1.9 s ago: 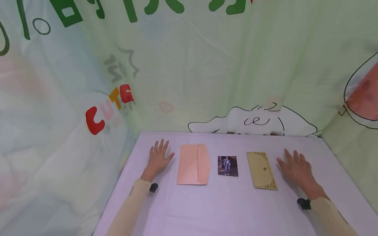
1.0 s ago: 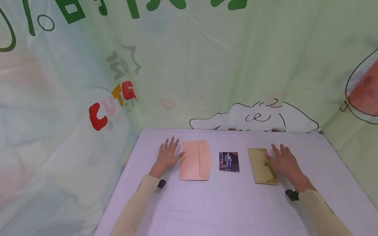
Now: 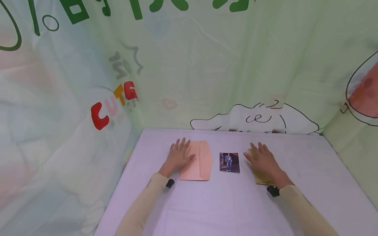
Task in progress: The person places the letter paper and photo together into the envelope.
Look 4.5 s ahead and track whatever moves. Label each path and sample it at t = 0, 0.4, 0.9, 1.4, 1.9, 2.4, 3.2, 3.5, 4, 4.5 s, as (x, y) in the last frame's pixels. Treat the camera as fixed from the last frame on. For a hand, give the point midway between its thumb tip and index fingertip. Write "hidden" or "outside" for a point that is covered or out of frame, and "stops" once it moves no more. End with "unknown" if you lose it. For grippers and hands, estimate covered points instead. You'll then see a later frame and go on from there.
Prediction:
right hand: (257, 148) (249, 148) (236, 151) (222, 156) (214, 161) (213, 163) (214, 162) (214, 162) (214, 162) (217, 160)

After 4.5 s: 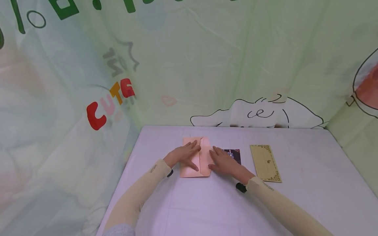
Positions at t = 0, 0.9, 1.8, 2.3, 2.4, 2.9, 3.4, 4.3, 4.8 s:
small photo of a person: (233, 156) (233, 156) (230, 158) (231, 158) (231, 158) (230, 157) (223, 156) (210, 157) (204, 157)
right hand: (218, 158) (235, 153) (245, 153) (244, 151) (245, 151) (243, 149) (236, 149) (223, 150) (216, 149)

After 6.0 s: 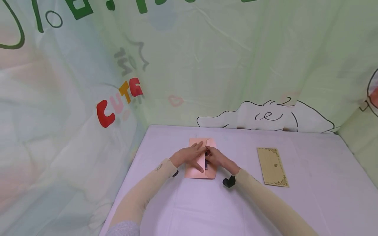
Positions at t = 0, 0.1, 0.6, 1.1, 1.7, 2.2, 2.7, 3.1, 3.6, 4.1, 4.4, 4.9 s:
right hand: (213, 153) (213, 153) (214, 152) (220, 152) (239, 153) (253, 155) (272, 158) (280, 160) (280, 161) (288, 158) (290, 158) (284, 155)

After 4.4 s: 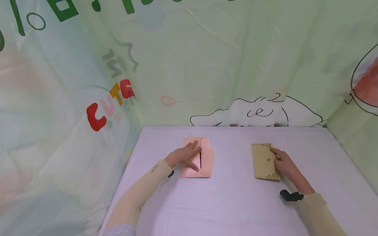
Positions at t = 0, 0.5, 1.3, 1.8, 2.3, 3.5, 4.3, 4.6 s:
folded tan letter paper: (265, 161) (261, 159) (249, 159) (243, 158) (236, 158) (219, 157) (210, 156) (208, 157)
right hand: (281, 153) (276, 150) (265, 150) (258, 150) (251, 149) (235, 149) (225, 147) (224, 147)

